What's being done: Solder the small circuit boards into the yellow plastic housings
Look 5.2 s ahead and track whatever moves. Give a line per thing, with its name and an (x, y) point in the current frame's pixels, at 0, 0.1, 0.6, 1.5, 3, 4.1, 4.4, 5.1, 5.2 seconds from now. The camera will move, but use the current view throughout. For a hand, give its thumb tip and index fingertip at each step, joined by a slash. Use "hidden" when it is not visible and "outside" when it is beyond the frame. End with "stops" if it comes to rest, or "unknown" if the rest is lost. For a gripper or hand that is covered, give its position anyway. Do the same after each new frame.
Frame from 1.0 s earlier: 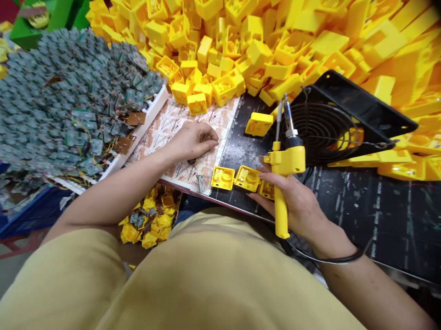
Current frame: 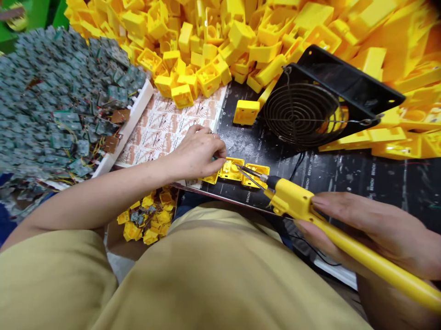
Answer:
yellow soldering gun: (293, 200) (285, 197) (273, 195) (296, 198) (311, 166) (279, 164) stops
yellow plastic housing: (212, 176) (210, 176) (210, 178) (212, 180) hidden (115, 209) hidden hidden hidden
yellow plastic housing: (233, 169) (233, 169) (233, 169) (233, 169) (233, 169) (136, 205) hidden hidden hidden
left hand: (220, 161)/(219, 163) (220, 159)/(219, 161) (222, 160)/(217, 163) (220, 167)/(216, 171) (222, 167)/(216, 169) (159, 195)/(166, 169) (194, 123)/(198, 94) (218, 158)/(229, 127) (223, 162)/(229, 131)
right hand: (298, 218)/(309, 204) (291, 219)/(302, 215) (280, 214)/(290, 216) (303, 216)/(307, 201) (270, 191)/(267, 183) (255, 186)/(253, 180) unknown

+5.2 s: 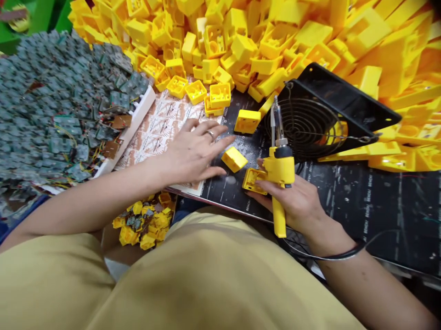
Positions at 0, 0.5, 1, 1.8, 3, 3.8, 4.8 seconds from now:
yellow soldering gun: (280, 171) (290, 170) (263, 158) (264, 168) (271, 157) (247, 169) (242, 205)
yellow plastic housing: (255, 181) (259, 183) (247, 185) (254, 194) (252, 191) hidden (259, 193)
yellow plastic housing: (234, 159) (240, 179) (232, 175) (239, 184) (240, 182) (228, 187) (240, 182)
yellow plastic housing: hidden hidden (205, 166) (223, 173) stops
yellow plastic housing: hidden (188, 143) (188, 143) (171, 140) (206, 175) stops
small green circuit board: hidden hidden hidden hidden (103, 54) (164, 175) hidden
left hand: (224, 170)/(231, 139) (227, 178)/(258, 150) (200, 168)/(210, 155) (211, 169)/(213, 134) (114, 63)/(120, 53) (174, 176)/(180, 163) (194, 174)/(194, 176)
right hand: (255, 191)/(254, 184) (257, 191)/(260, 185) (236, 197)/(242, 179) (244, 196)/(244, 185) (236, 192)/(240, 171) (228, 199)/(226, 195) (249, 220)/(254, 221)

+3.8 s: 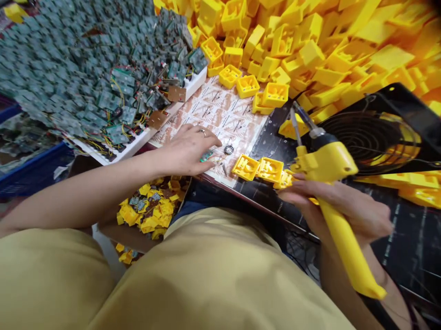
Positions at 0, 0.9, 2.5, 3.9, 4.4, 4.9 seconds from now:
yellow soldering gun: (326, 165) (306, 201) hidden hidden hidden (385, 183)
small green circuit board: (206, 157) hidden (227, 162) hidden (227, 153) (227, 153)
left hand: (212, 161)/(218, 151) (235, 164)/(231, 166) (231, 154)/(230, 156) (239, 156)/(237, 162) (223, 89)/(229, 92) (248, 42)/(245, 32)
right hand: (283, 193)/(292, 187) (316, 216)/(319, 218) unknown

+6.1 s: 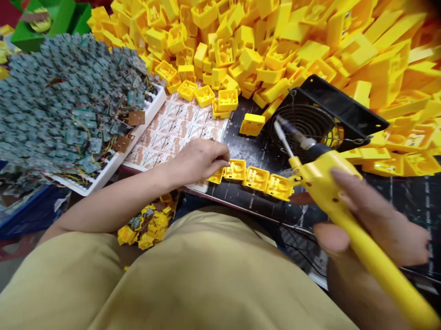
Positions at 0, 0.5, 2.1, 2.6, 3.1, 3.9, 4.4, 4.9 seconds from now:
yellow soldering gun: (327, 181) (297, 194) (289, 187) (274, 190) (277, 180) (281, 168) (258, 163) (262, 160)
yellow plastic housing: (256, 179) (256, 179) (256, 179) (256, 179) (256, 179) (256, 180) (237, 177) (239, 171)
yellow plastic housing: (235, 170) (235, 170) (235, 170) (235, 170) (235, 170) (198, 184) hidden hidden
yellow plastic housing: (216, 175) (216, 175) (216, 175) hidden hidden (180, 187) hidden hidden
left hand: (226, 162)/(225, 162) (225, 168)/(221, 171) (227, 159)/(223, 163) (228, 159)/(222, 163) (228, 159)/(222, 162) (195, 197)/(204, 181) (166, 82)/(158, 76) (180, 95)/(189, 95)
right hand: (312, 222)/(338, 177) (301, 208)/(311, 193) (292, 205)/(303, 199) (284, 208)/(296, 208) unknown

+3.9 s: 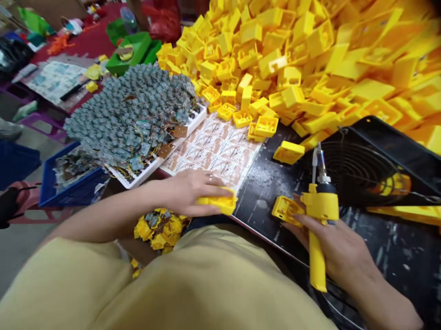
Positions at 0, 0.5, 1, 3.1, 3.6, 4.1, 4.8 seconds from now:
yellow soldering gun: (320, 205) (292, 194) (299, 193) (359, 257) (325, 248) (333, 245) (345, 241)
yellow plastic housing: (287, 211) (264, 202) (270, 197) (268, 200) stops
left hand: (221, 213)/(231, 199) (211, 103)/(205, 98) (225, 119)/(232, 119) (253, 195)/(253, 198) (253, 195)/(248, 197) (253, 196)/(248, 196) (256, 187)/(254, 190)
right hand: (292, 226)/(290, 217) (270, 213)/(267, 206) (277, 209)/(273, 202) (366, 277)/(387, 250) (335, 268)/(347, 275) unknown

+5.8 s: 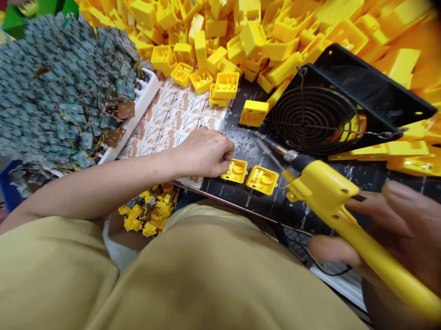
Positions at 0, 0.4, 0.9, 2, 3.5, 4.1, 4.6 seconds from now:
yellow soldering gun: (324, 191) (293, 166) hidden (350, 144) (306, 221) (317, 220) (314, 213)
yellow plastic housing: (263, 180) (263, 181) hidden (247, 174) stops
yellow plastic housing: (235, 171) (235, 171) (209, 169) (208, 177) hidden hidden hidden
left hand: (222, 161)/(221, 163) (223, 160)/(224, 155) (207, 174)/(214, 141) (246, 165)/(258, 155) (238, 169)/(231, 169) (237, 167)/(230, 169) (240, 160)/(233, 160)
right hand: (312, 228)/(368, 186) (268, 199)/(271, 188) unknown

